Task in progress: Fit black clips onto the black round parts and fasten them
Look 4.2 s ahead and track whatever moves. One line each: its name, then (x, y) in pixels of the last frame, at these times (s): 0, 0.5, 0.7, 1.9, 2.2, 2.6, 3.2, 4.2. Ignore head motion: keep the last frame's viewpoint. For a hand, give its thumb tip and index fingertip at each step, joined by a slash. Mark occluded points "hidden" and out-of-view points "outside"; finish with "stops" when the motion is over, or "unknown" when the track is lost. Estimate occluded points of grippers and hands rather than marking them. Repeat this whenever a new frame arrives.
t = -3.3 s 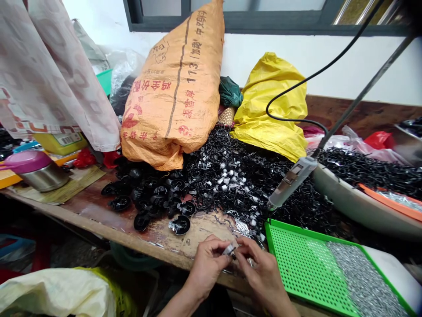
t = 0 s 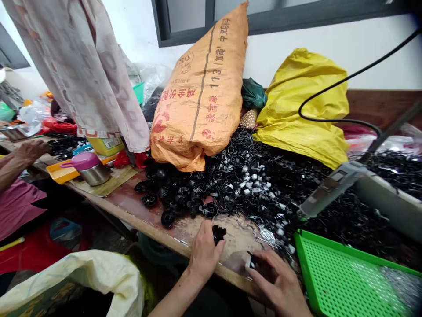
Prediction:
black round plastic part: (218, 234) (244, 268) (242, 262) (248, 263) (247, 266) (254, 265) (249, 264) (257, 267)
small black clip with white block: (252, 262) (252, 261) (251, 260) (251, 244) (256, 258) (260, 251) (251, 256) (258, 254)
left hand: (220, 240)/(217, 229) (260, 288)/(256, 248) (257, 270)/(258, 253) (249, 254)/(250, 242) (258, 265)/(258, 249) (258, 259)/(257, 243) (258, 270)/(257, 251) (265, 265)/(268, 255)
right hand: (252, 268)/(252, 259) (257, 269)/(253, 257) (254, 270)/(247, 259) (259, 236)/(258, 236) (268, 268)/(268, 272) (270, 262)/(264, 248) (254, 277)/(251, 263) (265, 273)/(258, 260)

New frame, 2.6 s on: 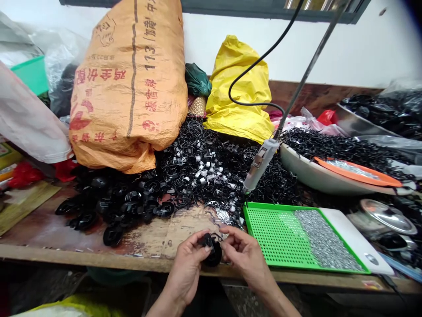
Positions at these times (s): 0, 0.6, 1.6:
small black clip with white block: (214, 238) (206, 245) (212, 241)
left hand: (211, 247)/(210, 231) (211, 257)/(210, 239) (218, 250)/(220, 239)
right hand: (222, 244)/(218, 232) (211, 264)/(208, 251) (220, 255)/(214, 246)

